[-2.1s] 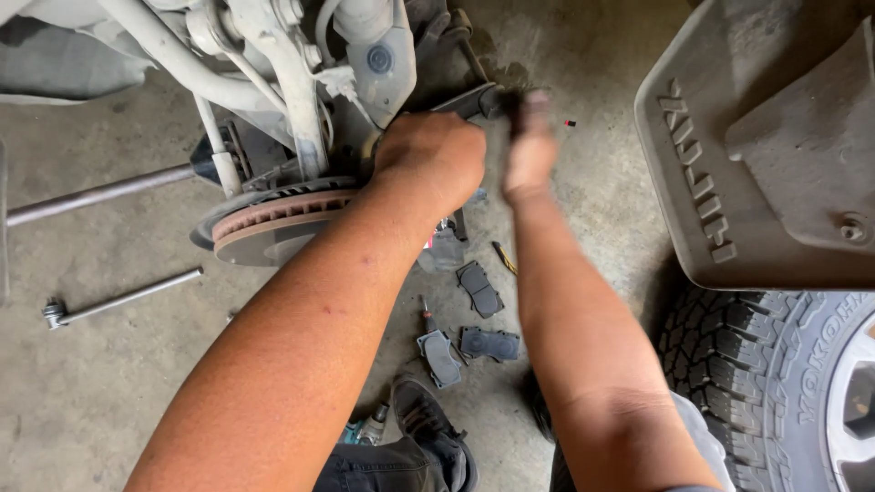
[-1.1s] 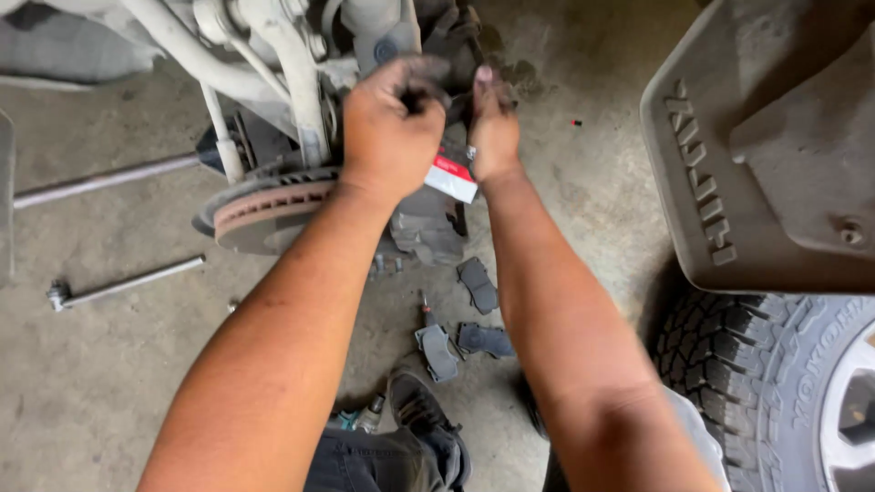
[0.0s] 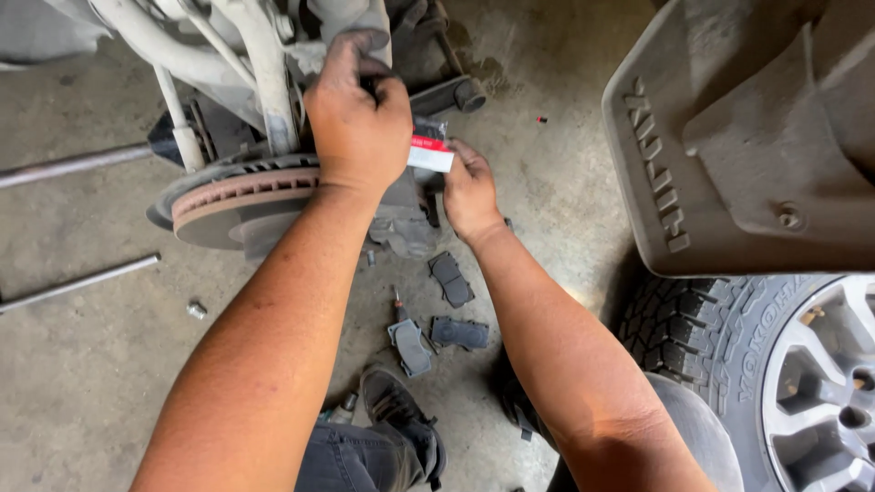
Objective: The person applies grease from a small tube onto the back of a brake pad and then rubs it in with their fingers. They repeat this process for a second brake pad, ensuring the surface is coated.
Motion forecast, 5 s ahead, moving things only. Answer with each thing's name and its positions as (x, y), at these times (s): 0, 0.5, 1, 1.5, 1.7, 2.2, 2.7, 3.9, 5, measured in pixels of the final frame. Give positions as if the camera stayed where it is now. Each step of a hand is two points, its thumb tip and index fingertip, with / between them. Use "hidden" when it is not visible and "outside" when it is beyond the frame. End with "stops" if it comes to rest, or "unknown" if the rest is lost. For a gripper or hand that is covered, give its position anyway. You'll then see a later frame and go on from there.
right hand: (441, 150)/(427, 152) (444, 142)/(427, 138) (495, 102)/(490, 94) (427, 152)/(421, 152) (423, 154)/(416, 151) (425, 126)/(430, 100) (474, 77)/(457, 85) (419, 181)/(414, 166) (422, 178)/(420, 153)

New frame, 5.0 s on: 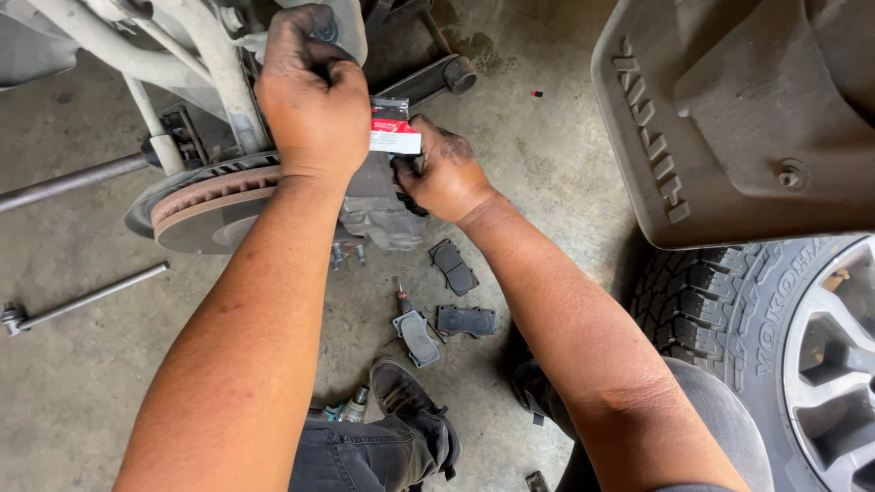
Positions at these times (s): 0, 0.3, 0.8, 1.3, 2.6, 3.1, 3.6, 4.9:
red, white and black grease sachet: (391, 127) (391, 127) (392, 127) (393, 127) hidden (472, 156) (488, 231) (503, 241)
dark worn brake pad: (453, 267) (453, 267) (453, 267) (453, 267) (453, 267) (453, 267) (460, 251) (471, 242)
left hand: (329, 70)/(329, 18) (325, 68)/(328, 26) (326, 70)/(330, 37) (325, 70)/(332, 58) (431, 318)/(421, 310) (469, 293)/(458, 271) (476, 280)/(455, 256) (477, 265)/(477, 264)
right hand: (404, 163)/(398, 136) (408, 164)/(404, 146) (402, 166)/(403, 135) (442, 137)/(432, 129) unknown

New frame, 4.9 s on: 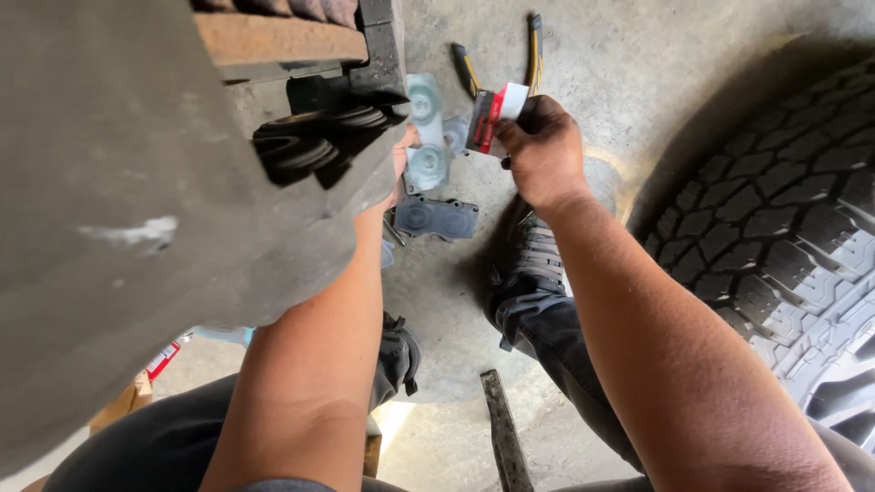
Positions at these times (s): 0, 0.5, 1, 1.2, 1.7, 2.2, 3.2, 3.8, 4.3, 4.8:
red, white and black grease sachet: (495, 119) (500, 129) (506, 108) (463, 100) (475, 132) (506, 136) hidden hidden hidden hidden
silver-edged brake pad with shim: (387, 251) (387, 251) (387, 251) (387, 251) (378, 236) (394, 229) hidden hidden hidden hidden
left hand: (445, 152)/(446, 150) (431, 150)/(429, 158) (362, 147)/(373, 155) (352, 169)/(329, 193) (376, 216)/(333, 215) (373, 195)/(420, 181) outside/(532, 380) unknown
right hand: (496, 125)/(508, 125) (503, 134)/(513, 133) (505, 111)/(514, 109) (466, 104)/(472, 95) (479, 134)/(482, 125) (515, 140)/(517, 129) unknown

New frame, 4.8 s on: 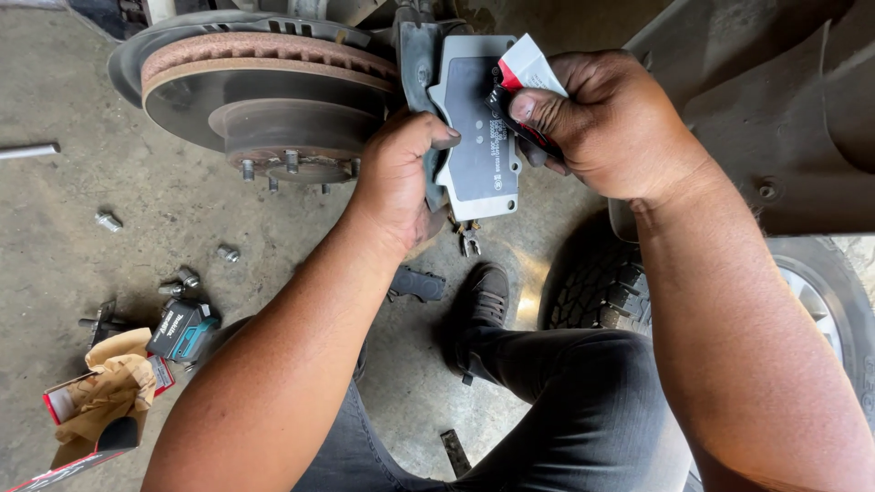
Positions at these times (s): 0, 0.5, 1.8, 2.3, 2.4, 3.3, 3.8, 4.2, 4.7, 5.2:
red, white and black grease sachet: (526, 85) (516, 70) (522, 69) (510, 54) (501, 52) (506, 97) (513, 122) (506, 138) hidden hidden
silver-edged brake pad with shim: (477, 127) (463, 125) (464, 136) (460, 132) (459, 131) (454, 125) (452, 119) (448, 128) (432, 109) (418, 103)
left hand: (449, 131)/(448, 131) (448, 130)/(446, 133) (454, 135)/(447, 136) (454, 133)/(451, 120) (453, 132)/(452, 121) (448, 129)/(439, 124) (448, 126)/(436, 124) (450, 133)/(432, 121) (435, 126)/(427, 116) (422, 121)/(432, 102)
right hand: (512, 98)/(514, 117) (503, 93)/(515, 110) (504, 92)/(537, 117) (498, 67)/(529, 103) (491, 66)/(524, 98) (491, 117)/(512, 134) (498, 143)/(522, 161) (500, 149)/(529, 169) (500, 140)/(497, 143) (467, 137)/(468, 148)

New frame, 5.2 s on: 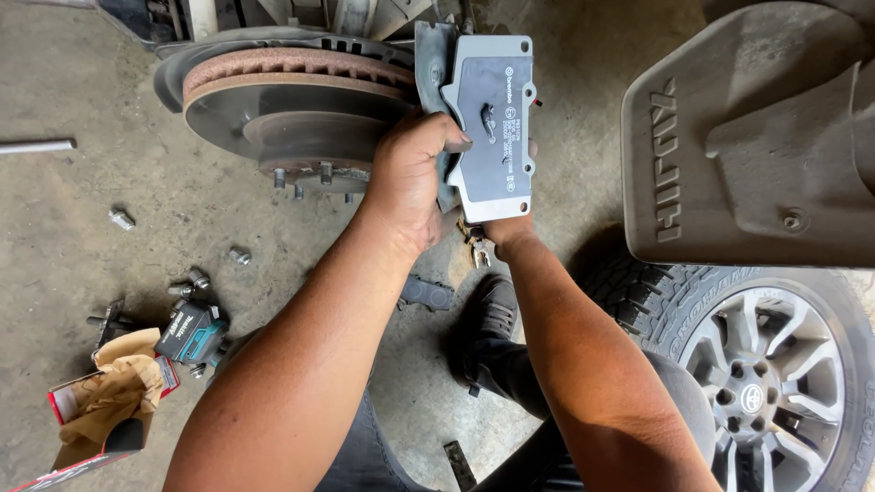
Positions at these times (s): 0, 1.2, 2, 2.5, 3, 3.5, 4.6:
silver-edged brake pad with shim: (492, 128) (502, 140) (495, 158) (499, 155) (500, 153) (494, 153) (502, 169)
left hand: (478, 142)/(486, 124) (470, 120)/(484, 121) (469, 119)/(492, 129) (466, 102)/(507, 101) (465, 104)/(507, 102) (462, 100)/(504, 100) (471, 112)/(517, 110)
right hand: (500, 154)/(497, 164) (507, 259)/(508, 154) (521, 287)/(489, 168) (509, 303)/(477, 191) (514, 291)/(496, 180) (510, 318)/(500, 205) (528, 223)/(529, 107)

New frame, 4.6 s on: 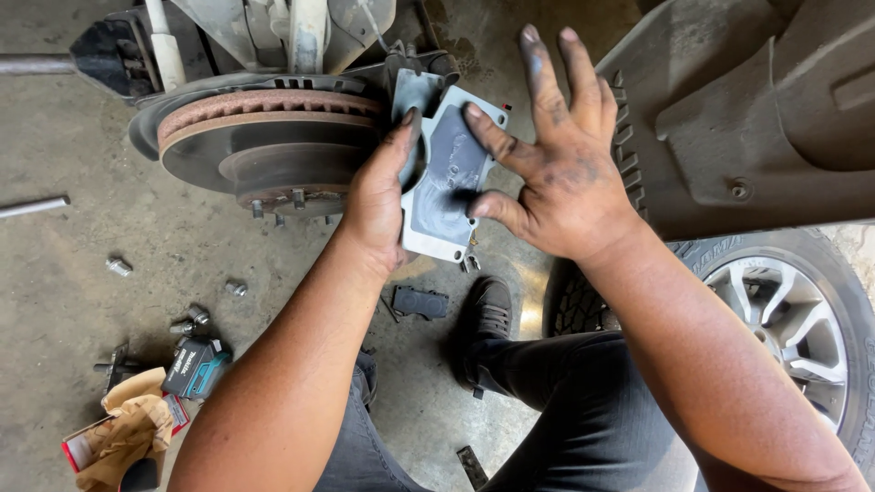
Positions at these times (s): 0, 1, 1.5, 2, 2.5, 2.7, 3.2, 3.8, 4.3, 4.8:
right hand: (472, 221)/(459, 113) (461, 227)/(483, 119) (478, 225)/(484, 126) (465, 289)/(461, 172) (455, 290)/(445, 180) (457, 269)/(452, 152) (442, 269)/(424, 160) (456, 321)/(435, 209) (448, 318)/(423, 217) (462, 336)/(441, 230)

